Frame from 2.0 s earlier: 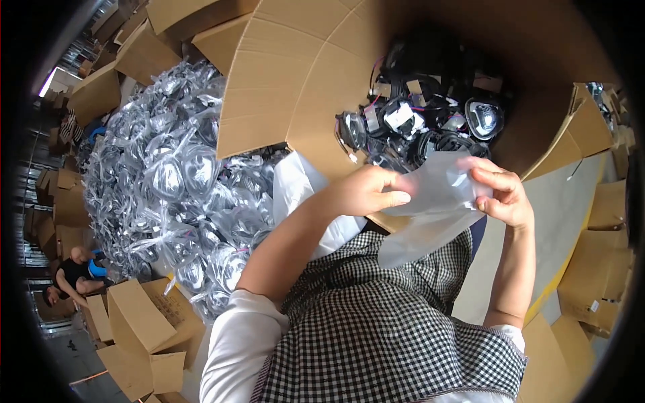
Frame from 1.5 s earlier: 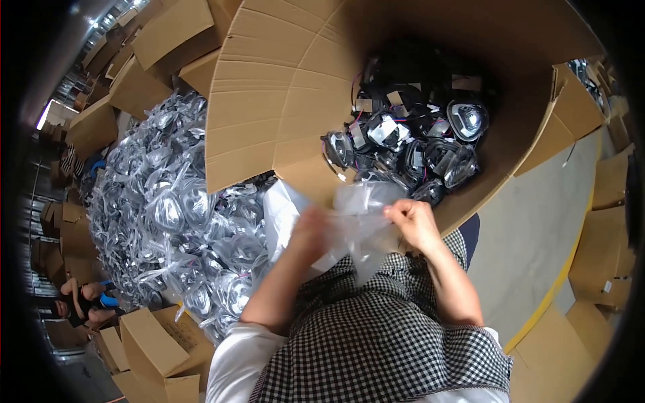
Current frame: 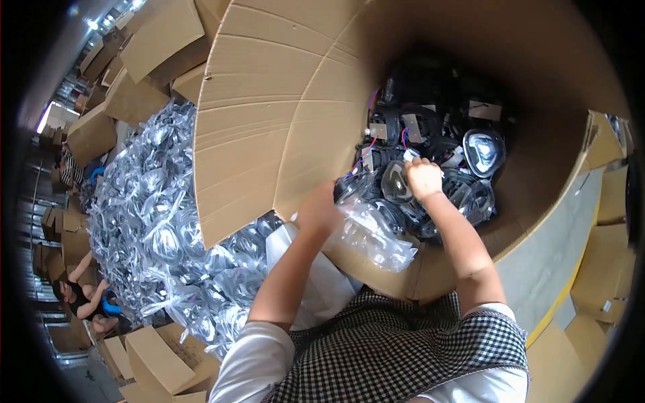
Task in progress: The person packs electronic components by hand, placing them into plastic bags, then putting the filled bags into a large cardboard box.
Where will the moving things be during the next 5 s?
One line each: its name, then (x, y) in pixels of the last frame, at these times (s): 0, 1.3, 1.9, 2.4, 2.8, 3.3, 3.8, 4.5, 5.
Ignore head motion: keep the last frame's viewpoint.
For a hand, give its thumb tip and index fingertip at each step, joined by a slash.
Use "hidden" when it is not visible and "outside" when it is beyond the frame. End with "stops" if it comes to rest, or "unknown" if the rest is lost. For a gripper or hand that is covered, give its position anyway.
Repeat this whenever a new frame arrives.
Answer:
clear plastic bag: (375, 234) (317, 269) (351, 252) (363, 285) (387, 303) (353, 313) (249, 358) (235, 309) hidden
black and chrome lamp unit: (399, 181) (416, 311) (356, 257) (383, 275) (387, 303) (344, 318) (263, 361) (236, 311) hidden
clear plastic bag: hidden hidden hidden hidden hidden hidden (300, 291) (306, 293) (324, 298)
left hand: (345, 210)/(333, 189) (272, 242)/(279, 226) (294, 298)/(295, 282) (282, 314)/(285, 313) (314, 320)/(333, 323) (362, 321)/(384, 307) (182, 380)/(195, 380) (296, 280)/(303, 277) (281, 305)/(284, 302)
right hand: (408, 175)/(409, 170) (456, 314)/(440, 263) (392, 270)/(405, 235) (429, 309)/(437, 289) (456, 313)/(456, 302) (400, 357)/(394, 334) (325, 295)/(326, 288) (335, 291)/(330, 286) (400, 269)/(409, 262)

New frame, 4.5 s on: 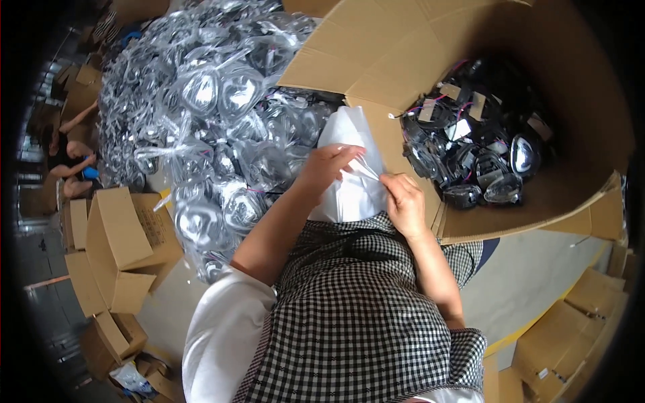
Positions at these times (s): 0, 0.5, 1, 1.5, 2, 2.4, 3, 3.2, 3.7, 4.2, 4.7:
clear plastic bag: (355, 176) (393, 181) (412, 178) (430, 182) (400, 180) (352, 134) (416, 142) (416, 161) (415, 210) (294, 213) (226, 229)
black and chrome lamp unit: (503, 189) (503, 189) (503, 189) (497, 178) (476, 263) (441, 266) (433, 148) (432, 158) (412, 211) (301, 221) (226, 231)
left hand: (353, 158)/(357, 162) (358, 157)/(357, 159) (401, 132)/(398, 130) (417, 141)/(408, 140) (414, 211)/(420, 202) (340, 69)/(337, 64) (324, 178)/(330, 176) (342, 167)/(346, 164) (428, 177)/(452, 193) (186, 223)/(198, 235) (301, 366)/(357, 348)
right hand: (385, 186)/(384, 178) (441, 198)/(448, 198) (500, 158)/(508, 161) (493, 189)/(506, 163) (487, 291)/(497, 200) (469, 279)/(416, 207) (434, 182)/(446, 163) (467, 217)/(469, 188) (445, 258)/(460, 216) (417, 202)/(412, 196) (368, 183)/(367, 180)

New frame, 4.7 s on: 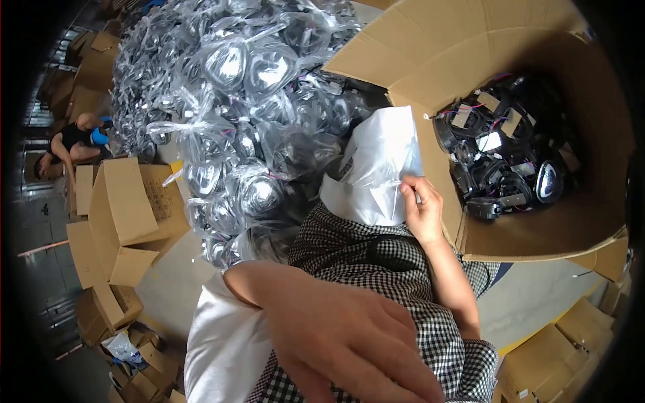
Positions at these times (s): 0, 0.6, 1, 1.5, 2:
clear plastic bag: (383, 171) (411, 186) (452, 193) (467, 163) (478, 177)
black and chrome lamp unit: (548, 181) (548, 181) (548, 181) (548, 177) (534, 170)
left hand: outside/(407, 386) (425, 185)/(418, 193) (448, 164)/(444, 164) (468, 124)/(471, 117) (476, 155)/(480, 155)
right hand: (406, 186)/(405, 183) (428, 213)/(439, 204) (483, 208)/(493, 193) (534, 181)/(558, 180) (545, 183)/(555, 182)

